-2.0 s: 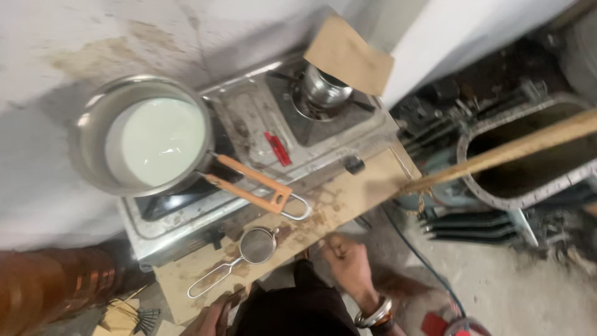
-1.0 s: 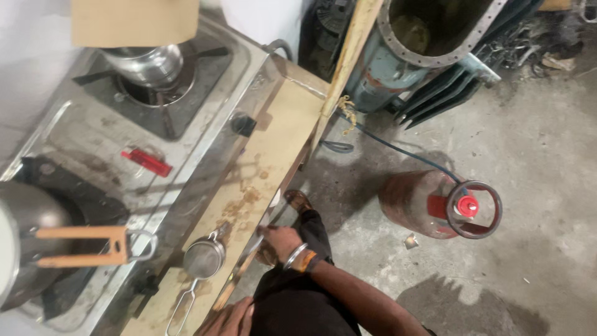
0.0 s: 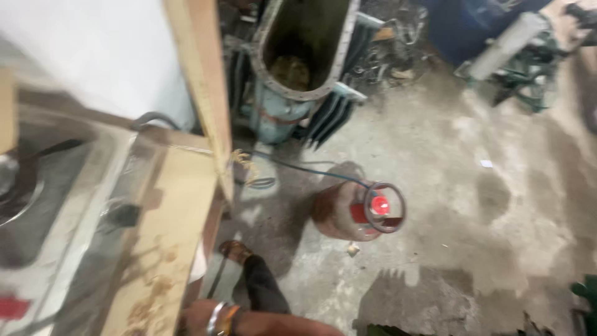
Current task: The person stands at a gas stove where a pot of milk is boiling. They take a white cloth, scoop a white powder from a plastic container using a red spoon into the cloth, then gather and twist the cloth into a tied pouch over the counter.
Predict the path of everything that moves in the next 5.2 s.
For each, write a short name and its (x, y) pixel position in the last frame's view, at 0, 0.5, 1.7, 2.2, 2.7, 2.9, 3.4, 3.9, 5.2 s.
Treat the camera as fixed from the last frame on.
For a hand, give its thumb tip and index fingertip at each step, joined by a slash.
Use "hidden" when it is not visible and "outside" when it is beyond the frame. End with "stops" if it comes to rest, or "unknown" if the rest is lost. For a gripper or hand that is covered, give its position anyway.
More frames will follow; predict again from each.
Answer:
knotted bag of white powder: (198, 264) hidden (272, 299) (270, 294) (275, 298) (267, 302) (138, 320) (151, 286) (143, 301)
small white plastic bowl: hidden hidden (178, 266) (196, 255) hidden hidden hidden hidden (198, 248)
right hand: (176, 327)/(173, 320) (163, 277)/(158, 270) (280, 306)/(282, 304) (286, 300)/(285, 295) (296, 304)/(295, 296) (289, 299)/(292, 290) (128, 309)/(123, 300) (115, 243)/(108, 236) (231, 232)/(229, 228)

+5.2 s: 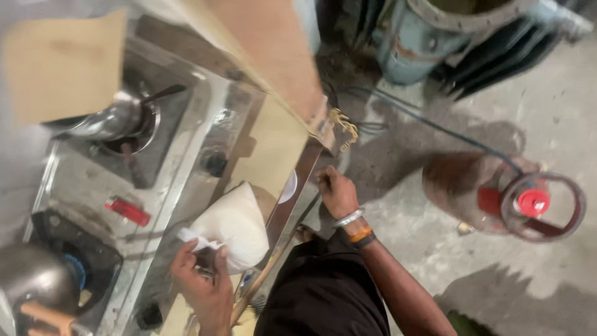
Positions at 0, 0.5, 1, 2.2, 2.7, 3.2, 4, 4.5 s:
knotted bag of white powder: (231, 229) (206, 236) (206, 233) (198, 236) (228, 230) (229, 238) (210, 246) (210, 246)
translucent plastic container: hidden hidden hidden hidden (302, 154) (360, 229) outside outside
round blue lid: hidden hidden hidden hidden (292, 179) (402, 237) (313, 313) (250, 201)
dark grey jar: hidden hidden (276, 152) (263, 197) hidden hidden hidden hidden
left hand: (226, 252)/(192, 244) (195, 263)/(169, 256) (199, 265)/(183, 252) (194, 267)/(182, 262) (223, 259)/(219, 243) (246, 287)/(202, 269) outside/(199, 290) outside/(198, 320)
right hand: (322, 180)/(321, 175) (282, 171)/(290, 134) (272, 172)/(282, 144) (255, 168)/(249, 140) (292, 201)/(292, 165) (378, 270)/(420, 219) (316, 322)/(314, 284) (251, 229)/(230, 158)

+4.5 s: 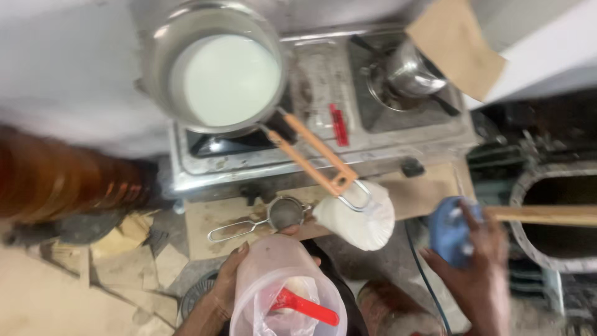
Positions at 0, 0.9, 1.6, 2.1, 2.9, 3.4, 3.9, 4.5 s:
translucent plastic container: (285, 291) (215, 312) (249, 254) (279, 245) (301, 227) (301, 225) (284, 226) (284, 230)
round blue lid: (454, 231) (403, 196) stops
red plastic spoon: (304, 306) (218, 327) (239, 242) (261, 237) (278, 213) (305, 225) (334, 238) (393, 241)
thin clear plastic bag: (285, 317) outside (232, 265) (262, 253) (280, 238) (283, 228) (332, 220) (265, 233)
metal tea strainer: (285, 214) (278, 212) (393, 147) (360, 123) stops
left hand: (237, 252)/(290, 243) outside/(206, 279) (253, 293)/(209, 224) (281, 281)/(226, 221) (293, 267)/(260, 204) (290, 270)/(257, 205) (287, 292)/(227, 223) (231, 246)/(234, 218)
right hand: (427, 243)/(469, 197) (280, 248)/(263, 211) (392, 182)/(405, 144) (362, 139)/(368, 102) (293, 257)/(279, 223) (298, 240)/(294, 229) (360, 256)/(360, 244) (409, 270)/(410, 246)

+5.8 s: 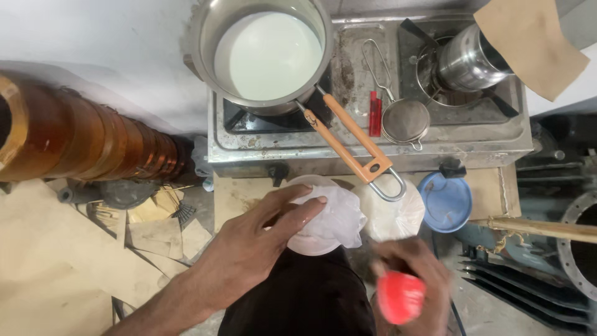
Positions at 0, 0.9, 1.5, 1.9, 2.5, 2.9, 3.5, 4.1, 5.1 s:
translucent plastic container: (312, 217) (314, 218) (323, 212) (319, 222) (326, 214) (328, 214) (317, 212) (307, 216) (307, 216)
red plastic spoon: (400, 296) (401, 215) (416, 233) (415, 232) (414, 250) (403, 260) (357, 262) (207, 289) (196, 247)
thin clear plastic bag: (328, 217) (333, 219) (350, 221) (347, 219) (357, 229) (345, 227) (317, 221) (215, 243) (169, 255)
left hand: (278, 241)/(320, 206) (311, 222)/(306, 172) (309, 214)/(317, 192) (306, 223)/(313, 196) (317, 237)/(316, 195) (302, 223)/(303, 211) (285, 216)/(288, 209) (224, 229)/(232, 221) (160, 241)/(171, 233)
right hand: (375, 257)/(382, 238) (370, 226)/(380, 212) (383, 233)/(394, 217) (377, 231)/(387, 212) (386, 235)/(397, 226) (376, 225)/(385, 210) (325, 231)/(320, 214) (218, 258)/(197, 248) (195, 256)/(194, 259)

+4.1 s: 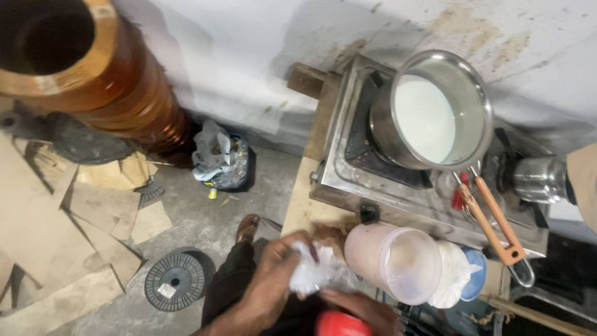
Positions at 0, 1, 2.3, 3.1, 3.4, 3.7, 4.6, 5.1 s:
red plastic spoon: (341, 325) (272, 264) outside (537, 321) (514, 292) (497, 275) (491, 275) (486, 276)
thin clear plastic bag: (319, 271) (207, 255) hidden hidden hidden hidden hidden hidden
left hand: (314, 255)/(323, 249) (202, 238)/(216, 232) (213, 203)/(197, 184) (289, 258)/(286, 232) (295, 299)/(303, 287) outside (383, 309)/(371, 240) (386, 315)/(379, 241)
right hand: (335, 291)/(329, 278) (265, 272)/(257, 272) outside outside (492, 316)/(527, 305) (478, 292)/(511, 287) (475, 283)/(503, 281) (495, 304)/(519, 304)

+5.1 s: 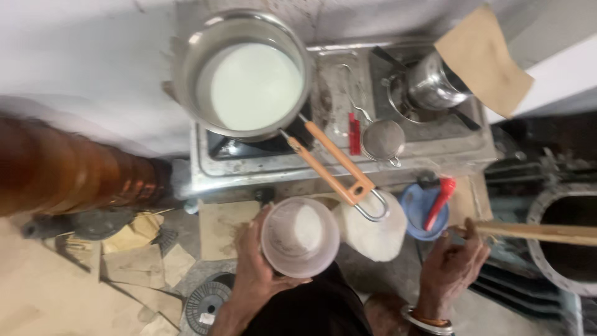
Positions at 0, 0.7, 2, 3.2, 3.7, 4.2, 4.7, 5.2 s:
knotted bag of white powder: (374, 227) (368, 221) (376, 222) (375, 223) (372, 223) (369, 225) (368, 226) (360, 235)
translucent plastic container: (299, 237) (303, 236) (303, 236) (303, 236) (303, 236) (244, 249) (230, 237) (234, 241)
left hand: (312, 285)/(260, 221) (380, 282)/(390, 256) (382, 228)/(370, 214) (384, 232)/(377, 219) (295, 260)/(266, 243) (207, 275)/(195, 246) (204, 262)/(190, 244) (346, 277)/(346, 258)
right hand: (442, 231)/(465, 221) (387, 238)/(392, 226) (393, 229)/(396, 223) (393, 234)/(396, 218) (385, 229)/(395, 225) (385, 229)/(390, 219) (383, 234)/(393, 223) (379, 235)/(388, 229)

